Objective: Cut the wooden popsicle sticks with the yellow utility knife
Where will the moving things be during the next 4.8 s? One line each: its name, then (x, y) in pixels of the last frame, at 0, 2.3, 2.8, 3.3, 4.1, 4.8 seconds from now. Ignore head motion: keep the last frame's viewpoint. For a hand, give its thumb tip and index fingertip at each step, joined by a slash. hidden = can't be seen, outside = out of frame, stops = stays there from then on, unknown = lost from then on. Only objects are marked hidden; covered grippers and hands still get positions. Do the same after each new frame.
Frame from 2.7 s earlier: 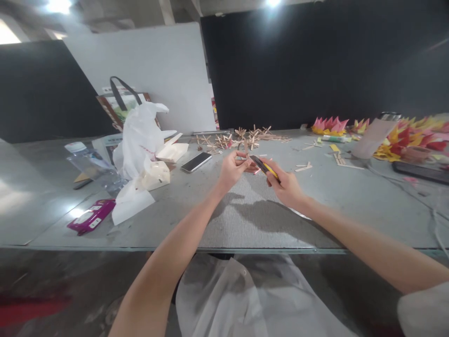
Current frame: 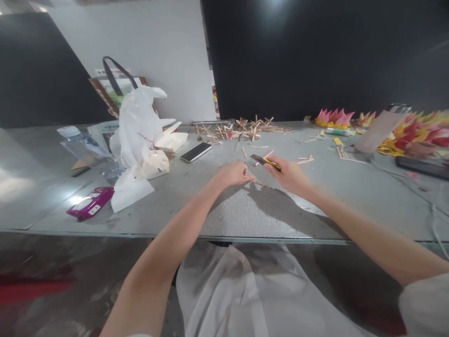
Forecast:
yellow and black utility knife: (268, 163) (253, 183) (253, 181) (254, 179) (270, 159) (273, 156)
wooden popsicle stick: (257, 183) hidden hidden (243, 164) (249, 155) (251, 179)
right hand: (267, 165)/(264, 165) (254, 184)/(259, 179) unknown

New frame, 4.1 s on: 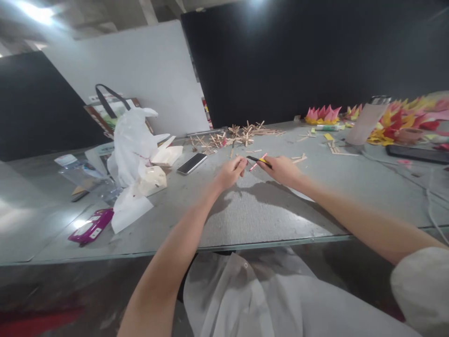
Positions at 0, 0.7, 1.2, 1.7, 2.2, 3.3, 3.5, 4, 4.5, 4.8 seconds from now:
yellow and black utility knife: (264, 163) (266, 160) (271, 153) (263, 167) (263, 168) (263, 173) (263, 173) (268, 178) stops
wooden popsicle stick: (242, 162) (248, 184) (247, 173) (246, 158) (247, 156) (249, 164) stops
left hand: (244, 160)/(246, 168) (249, 185)/(247, 183) unknown
right hand: (258, 163)/(265, 169) (263, 160)/(267, 168) (268, 155)/(266, 155) (256, 164)/(260, 170) (256, 166)/(258, 172) (257, 170)/(258, 173) (257, 169)/(257, 174) (257, 165)/(258, 173) stops

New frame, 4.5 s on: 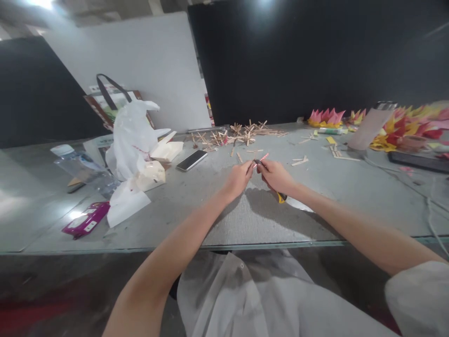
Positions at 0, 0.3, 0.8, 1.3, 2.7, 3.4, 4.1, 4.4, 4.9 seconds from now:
yellow and black utility knife: (270, 180) (270, 182) (273, 179) (272, 178) (274, 159) (267, 167) (264, 177) (265, 180) (265, 181)
wooden popsicle stick: (253, 163) (252, 163) (253, 163) (252, 160) (258, 158) (243, 164) (256, 185) stops
left hand: (255, 165)/(256, 172) (255, 163)/(253, 172) (256, 161)/(252, 171) (256, 160)/(252, 170) (257, 166)/(259, 171) (245, 157)/(241, 161) (255, 183)/(250, 186) stops
right hand: (258, 165)/(260, 173) (257, 165)/(259, 172) (255, 163)/(261, 170) (255, 161)/(260, 168) (264, 157)/(266, 157) (257, 167)/(264, 172) (264, 180)/(270, 184) (264, 183)/(270, 184) (263, 185)/(271, 187)

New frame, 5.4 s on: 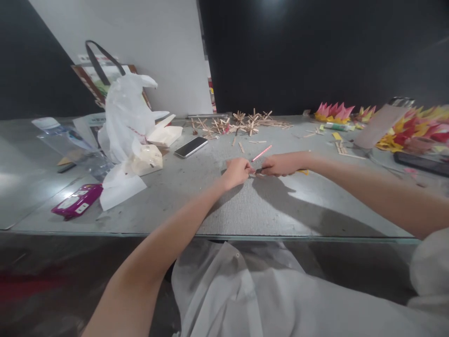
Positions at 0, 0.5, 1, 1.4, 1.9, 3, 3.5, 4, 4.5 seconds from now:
yellow and black utility knife: (275, 172) (279, 173) (266, 173) (265, 174) (266, 172) (272, 163) (270, 159) (268, 161) (269, 164)
wooden popsicle stick: (255, 176) (256, 175) (254, 175) (255, 173) (254, 173) (246, 155) (246, 154) (248, 153) (249, 151)
left hand: (251, 170)/(251, 176) (252, 168)/(251, 173) (253, 168)/(250, 173) (254, 169)/(252, 173) (256, 166)/(252, 171) (254, 150)/(248, 155) (258, 154)/(252, 148) (260, 156)/(254, 149) (256, 159)/(254, 150)
right hand: (264, 176)/(271, 177) (263, 175)/(274, 177) (260, 174)/(257, 172) (264, 174)/(258, 173) (264, 172)/(260, 170) (266, 166)/(267, 159) (268, 162)/(260, 152) stops

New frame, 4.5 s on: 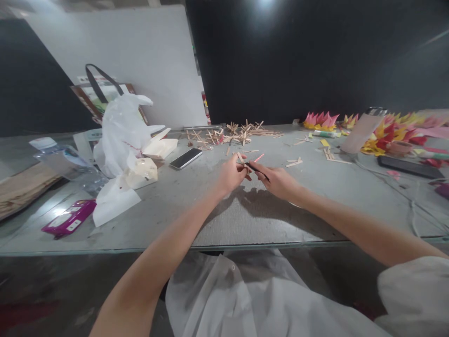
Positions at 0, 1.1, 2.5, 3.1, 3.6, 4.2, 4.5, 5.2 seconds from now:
yellow and black utility knife: (261, 173) (259, 174) (264, 180) (265, 181) (266, 183) (269, 174) (270, 171) (273, 163)
wooden popsicle stick: (241, 161) (243, 167) (242, 165) (242, 164) (243, 166) (252, 167) (255, 166) (257, 172)
left hand: (249, 169)/(246, 160) (245, 171)/(249, 163) (245, 173)/(247, 166) (251, 168)/(247, 164) (248, 171)/(248, 163) (257, 176)/(250, 175) (258, 175)/(252, 173) (265, 176)/(262, 181)
right hand: (259, 174)/(249, 163) (257, 176)/(247, 165) (256, 176)/(248, 167) (256, 174)/(248, 167) (255, 174)/(247, 169) (258, 164)/(259, 171) (259, 161)/(263, 168) (260, 163)/(265, 167)

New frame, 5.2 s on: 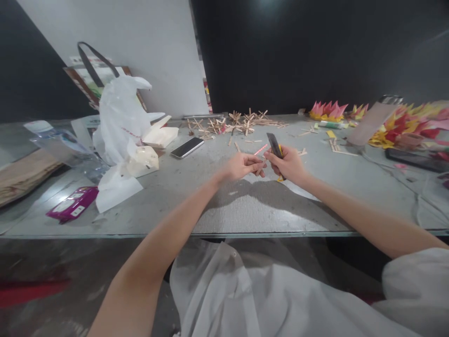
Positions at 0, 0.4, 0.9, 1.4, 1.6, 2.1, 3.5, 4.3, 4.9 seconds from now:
yellow and black utility knife: (277, 153) (277, 153) (273, 151) (274, 169) (274, 168) (278, 171) (279, 171) (271, 177) (271, 177)
wooden popsicle stick: (260, 162) (261, 162) (258, 171) (260, 181) (259, 181) (260, 181) (263, 177) (258, 181) (258, 180)
left hand: (268, 166)/(264, 171) (267, 166)/(265, 172) (259, 180)/(265, 164) (259, 182)/(258, 175) (257, 180)/(257, 177) (254, 183)/(252, 185) (254, 185)/(257, 187) (257, 189)/(262, 181) (258, 189)/(262, 181)
right hand: (263, 152)/(268, 157) (263, 152)/(268, 159) (263, 154)/(268, 158) (270, 173)/(278, 177) (271, 172)/(279, 176) (275, 174)/(283, 177) (277, 176)/(284, 177) (271, 180)/(281, 184) (271, 181)/(281, 185)

